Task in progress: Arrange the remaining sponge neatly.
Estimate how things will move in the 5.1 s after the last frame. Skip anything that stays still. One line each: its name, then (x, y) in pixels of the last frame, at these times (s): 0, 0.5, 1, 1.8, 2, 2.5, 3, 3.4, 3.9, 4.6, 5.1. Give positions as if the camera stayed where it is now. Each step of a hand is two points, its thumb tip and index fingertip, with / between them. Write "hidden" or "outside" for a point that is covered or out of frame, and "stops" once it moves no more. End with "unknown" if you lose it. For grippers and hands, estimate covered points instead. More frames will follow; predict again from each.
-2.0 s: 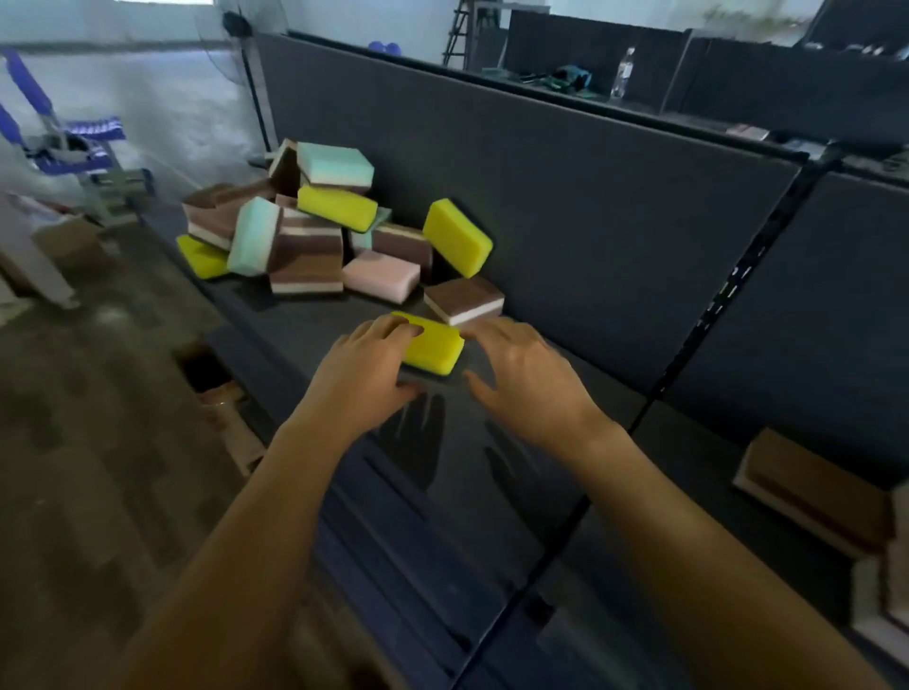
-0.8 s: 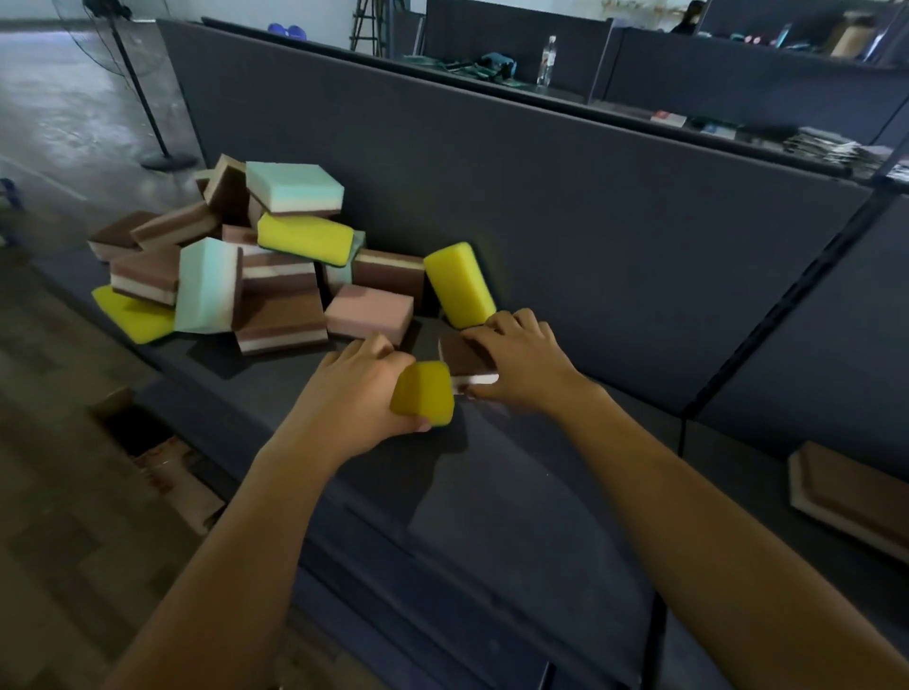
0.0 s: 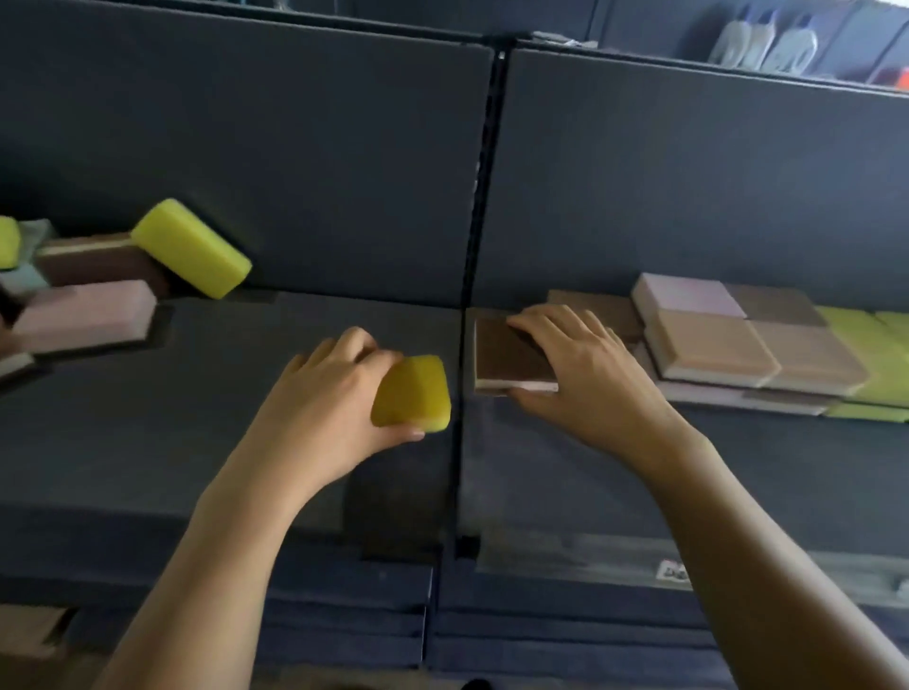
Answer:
yellow sponge: (402, 394) (585, 434) (581, 441) (567, 438) stops
dark brown and white sponge: (517, 356) (689, 409) (669, 393) (617, 343) (628, 337) (624, 310) (615, 305) (617, 300) (629, 293) (610, 296) (610, 296)
tan sponge: (714, 347) (714, 347) (714, 347) (714, 347) (714, 347) (712, 371) (699, 369) (698, 370) (698, 371) (712, 367) (686, 355)
left hand: (429, 428)/(408, 353) (616, 474)/(587, 398) (616, 474)/(579, 382) (614, 381)/(614, 296) (626, 368)/(629, 296) (625, 330)/(624, 271) (617, 322)/(621, 273) (610, 313)/(631, 272) (621, 306)/(642, 279) (714, 357)/(729, 323) (708, 381)/(732, 347)
right hand: (517, 387)/(513, 317) (670, 445)/(669, 365) (646, 432)/(651, 351) (609, 378)/(624, 304) (616, 371)/(625, 292) (707, 324)/(692, 288) (692, 321)/(676, 297) (691, 321)/(676, 297) (692, 325)/(674, 299) (766, 358)/(752, 322) (754, 383)/(740, 343)

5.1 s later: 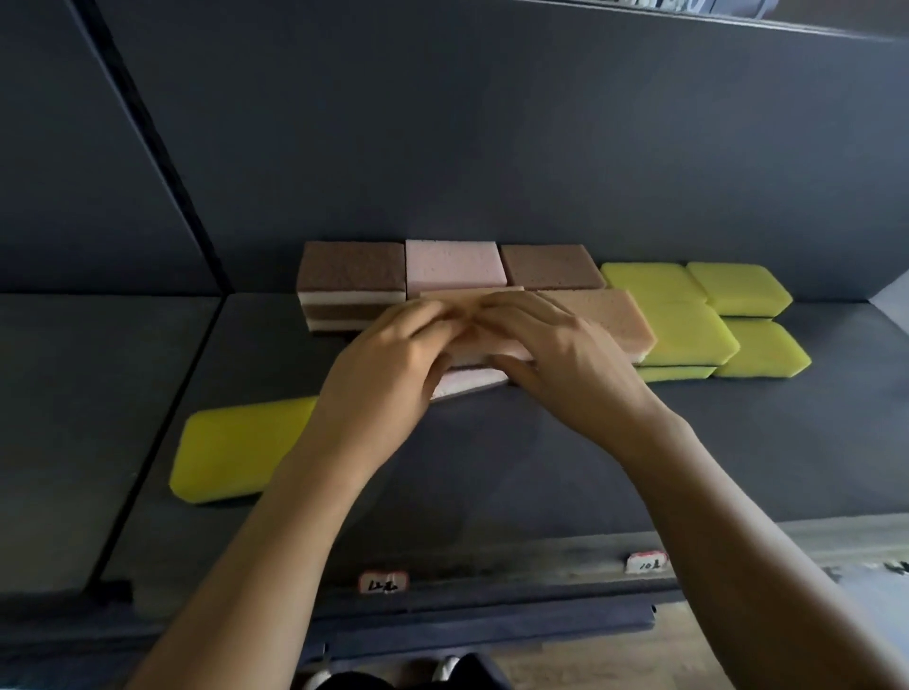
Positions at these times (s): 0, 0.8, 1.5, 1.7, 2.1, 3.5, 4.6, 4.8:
tan sponge: (476, 327) (468, 329) (466, 325) (465, 323) (470, 319) (466, 317) (455, 321) (456, 321)
tan sponge: (599, 322) (599, 322) (599, 322) (599, 322) (599, 322) (568, 324) stops
left hand: (440, 360)/(464, 320) (429, 365)/(441, 324) (435, 371)/(443, 318) (430, 367)/(442, 315) (441, 369)/(442, 313) (499, 365)/(512, 306) (482, 368)/(499, 309) (498, 372)/(502, 306)
right hand: (496, 357)/(479, 314) (480, 346)/(463, 314) (491, 367)/(466, 311) (486, 361)/(466, 309) (493, 374)/(485, 297) (551, 372)/(548, 308) (541, 373)/(541, 302) (537, 362)/(540, 300)

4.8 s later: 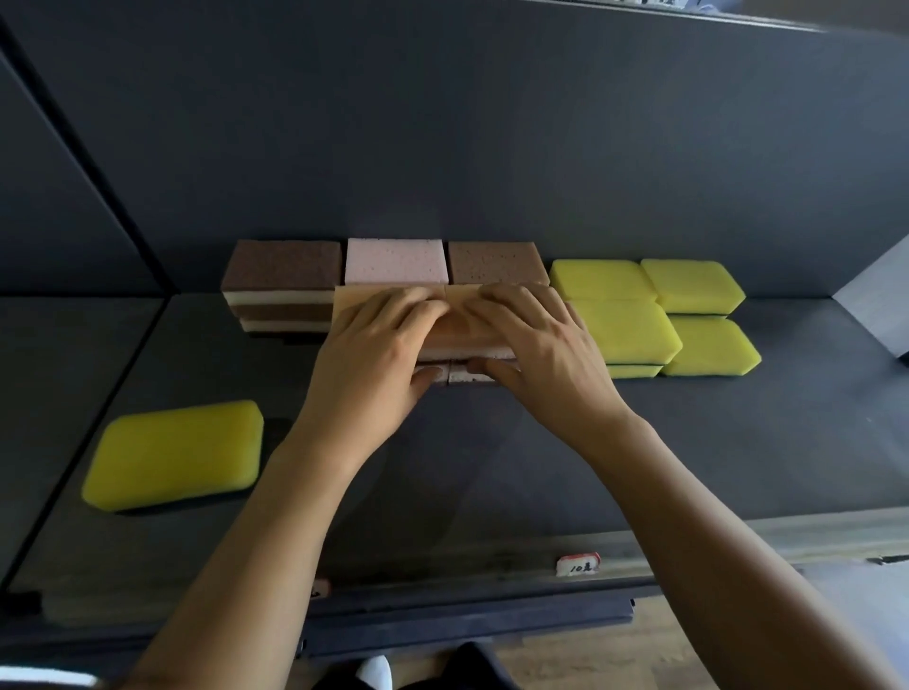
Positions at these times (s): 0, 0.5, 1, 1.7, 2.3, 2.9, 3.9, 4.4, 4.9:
left hand: (434, 373)/(437, 306) (505, 365)/(520, 302) (516, 373)/(544, 308) (507, 369)/(546, 311) (507, 367)/(546, 310) (513, 369)/(543, 310) (634, 371)/(644, 316) (635, 361)/(643, 309) (384, 439)/(363, 397)
right hand: (476, 363)/(477, 299) (579, 350)/(592, 304) (612, 382)/(604, 318) (597, 379)/(587, 319) (576, 369)/(574, 306) (554, 382)/(557, 289) (676, 374)/(687, 282) (677, 363)/(688, 263) (437, 415)/(408, 347)

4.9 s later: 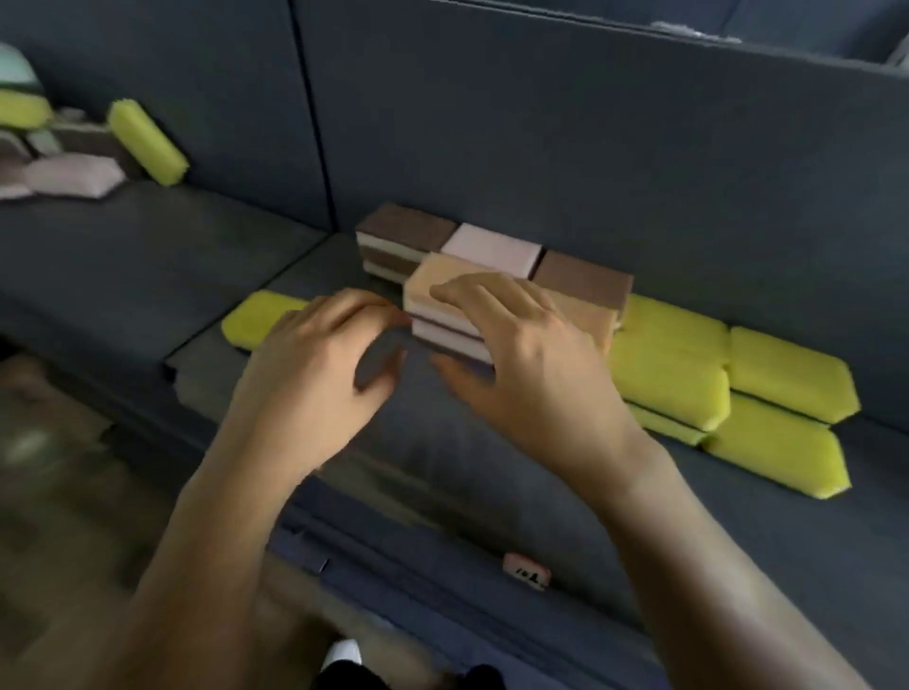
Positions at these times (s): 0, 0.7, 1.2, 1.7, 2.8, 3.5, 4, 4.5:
yellow sponge: (263, 320) (305, 337) (308, 332) (450, 344) (815, 437) (848, 429) (802, 423) (801, 421)
left hand: (394, 353)/(399, 322) (266, 360)/(269, 278) (267, 356)/(280, 282) (416, 386)/(436, 300) (811, 475)/(796, 379) (691, 434)/(724, 368) (664, 433)/(700, 380) (667, 430)/(700, 389)
right hand: (442, 355)/(443, 294) (275, 334)/(292, 277) (266, 331)/(295, 268) (434, 365)/(494, 285) (790, 483)/(818, 411) (842, 474)/(844, 411) (790, 464)/(794, 405) (763, 468)/(780, 413)

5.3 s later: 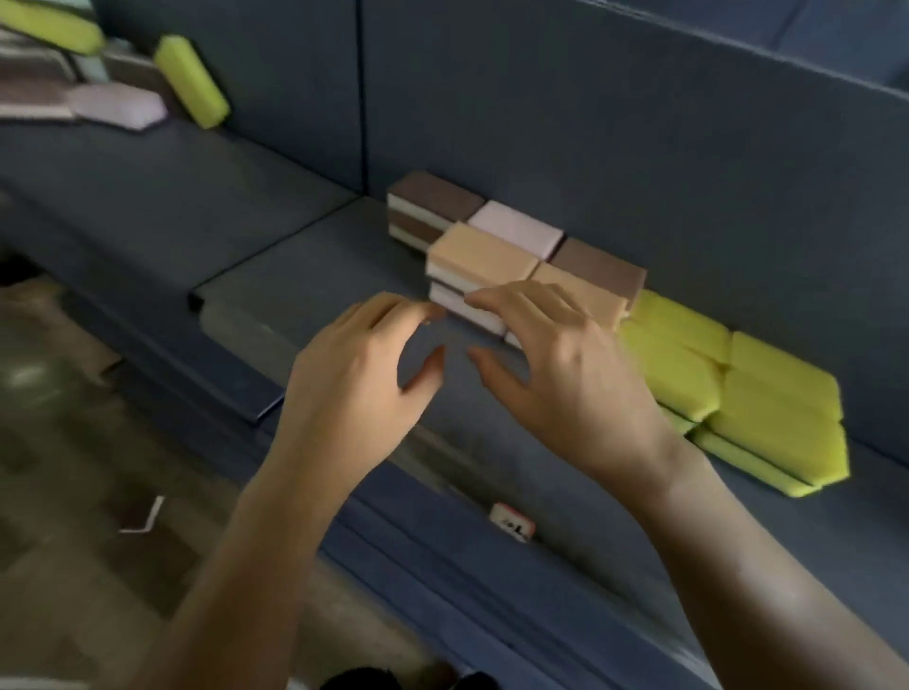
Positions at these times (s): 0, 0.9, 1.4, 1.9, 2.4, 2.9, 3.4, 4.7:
pink sponge: (116, 104) (116, 104) (116, 104) (116, 104) (142, 112) (151, 118) (138, 113) (402, 342)
yellow sponge: (192, 81) (192, 81) (192, 81) (192, 81) (187, 73) (195, 80) (197, 79) (475, 351)
left hand: (438, 349)/(430, 314) (64, 158)/(41, 119) (82, 134)/(67, 99) (110, 119)/(131, 76) (134, 128)/(136, 82) (139, 133)/(141, 85) (122, 127)/(120, 77) (356, 361)/(402, 302)
right hand: (480, 348)/(479, 297) (91, 161)/(96, 115) (102, 129)/(111, 96) (140, 92)/(155, 70) (170, 96)/(196, 57) (205, 98)/(215, 64) (183, 119)/(198, 49) (440, 393)/(493, 331)

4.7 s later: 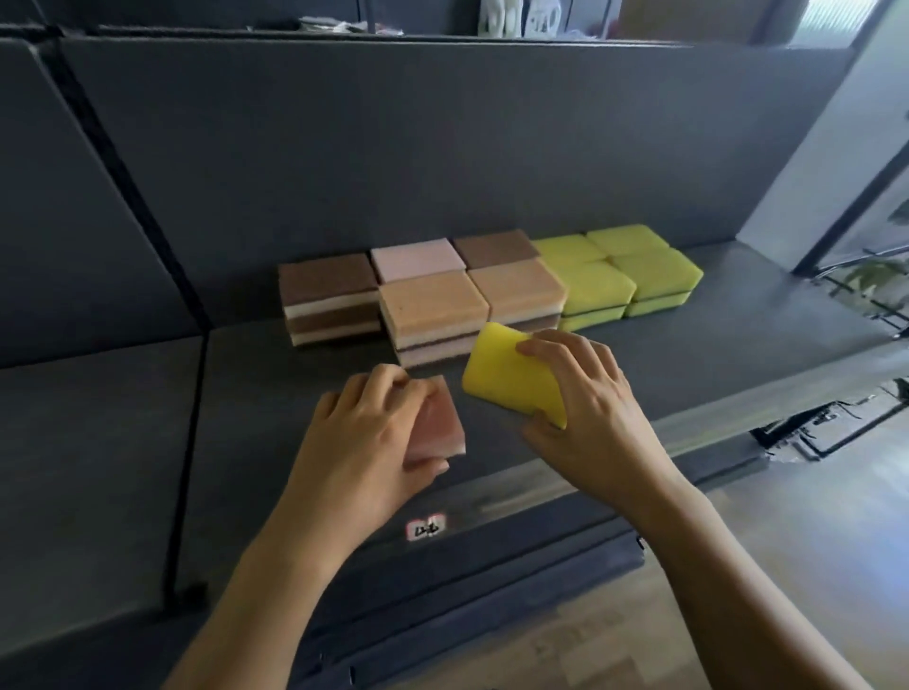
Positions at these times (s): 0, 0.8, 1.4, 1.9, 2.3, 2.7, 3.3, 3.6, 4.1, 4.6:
pink sponge: (428, 423) (494, 408) (425, 425) (425, 425) (425, 425) (425, 425) (425, 425) (425, 425) (425, 425) (462, 419)
yellow sponge: (516, 373) (564, 369) (603, 348) (620, 362) (613, 351) (607, 350) (612, 343) (610, 338) stops
left hand: (444, 469)/(430, 388) (547, 410)/(524, 320) (615, 370)/(586, 312) (640, 385)/(604, 334) (608, 386)/(579, 336) (612, 386)/(585, 342) (603, 373)/(595, 349) (603, 368)/(593, 343) (613, 369)/(594, 340) (518, 401)/(490, 365)
right hand: (530, 425)/(525, 347) (581, 407)/(565, 340) (613, 383)/(602, 323) (638, 389)/(617, 345) (633, 374)/(614, 334) (627, 375)/(606, 334) (645, 364)/(624, 337) (641, 358)/(622, 333) (643, 355)/(625, 323) (559, 375)/(533, 347)

